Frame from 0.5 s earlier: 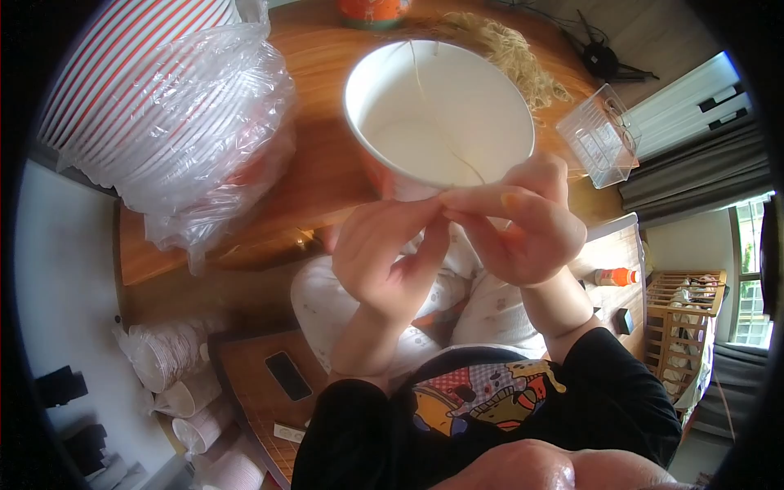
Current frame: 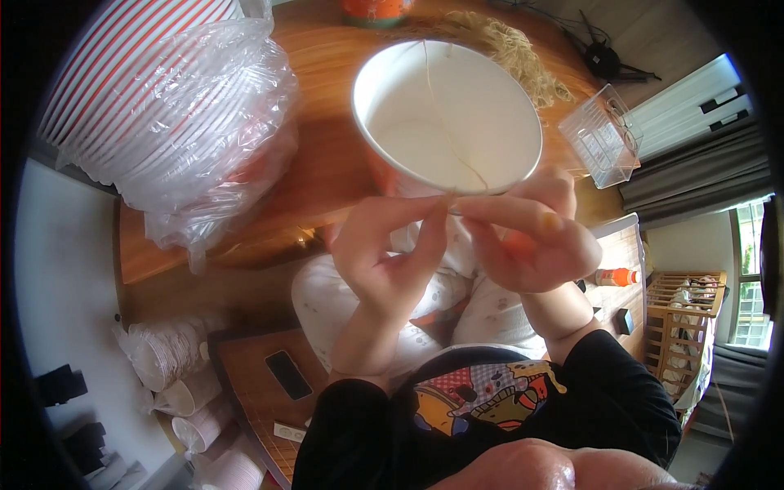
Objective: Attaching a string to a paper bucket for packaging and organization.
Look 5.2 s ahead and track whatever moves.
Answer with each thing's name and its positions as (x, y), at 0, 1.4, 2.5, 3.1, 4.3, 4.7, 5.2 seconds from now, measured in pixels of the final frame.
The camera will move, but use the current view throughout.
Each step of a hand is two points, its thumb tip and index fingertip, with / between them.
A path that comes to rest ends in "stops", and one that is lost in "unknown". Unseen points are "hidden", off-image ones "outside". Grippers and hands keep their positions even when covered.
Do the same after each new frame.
thin twine string: (466, 164) (468, 166) (461, 167) (464, 162) (487, 150) stops
left hand: (439, 215)/(432, 205) (431, 222)/(432, 209) (433, 228)/(434, 219) (448, 224)/(452, 209) (457, 217)/(454, 203) (466, 218)/(465, 206) (467, 227)/(471, 202)
right hand: (460, 218)/(524, 185) (457, 220)/(498, 230) (456, 220)/(485, 206) (484, 218)/(514, 217) (482, 224)/(492, 215) (484, 228)/(494, 219) (485, 226)/(503, 219)

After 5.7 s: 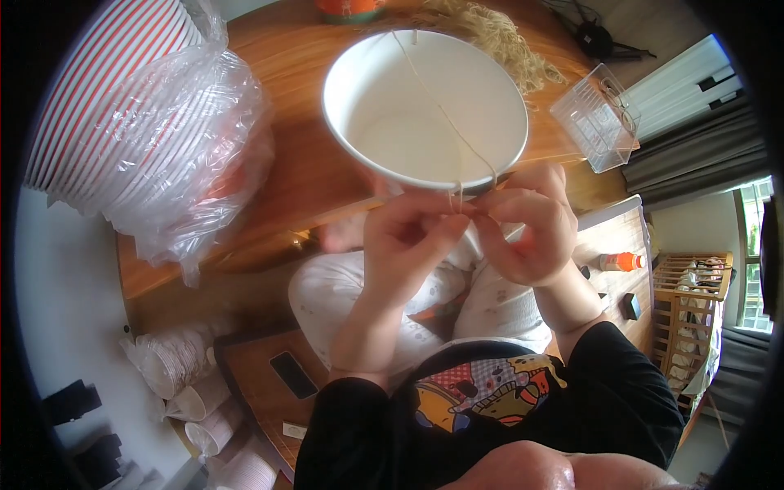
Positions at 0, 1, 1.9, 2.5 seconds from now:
thin twine string: (467, 142) (478, 132) stops
left hand: (457, 227)/(457, 204) (459, 212)/(456, 197) (458, 210)/(453, 199) (442, 207)/(440, 200)
right hand: (479, 212)/(492, 205) (486, 203)/(497, 200) (488, 208)/(505, 204) (479, 210)/(506, 199)

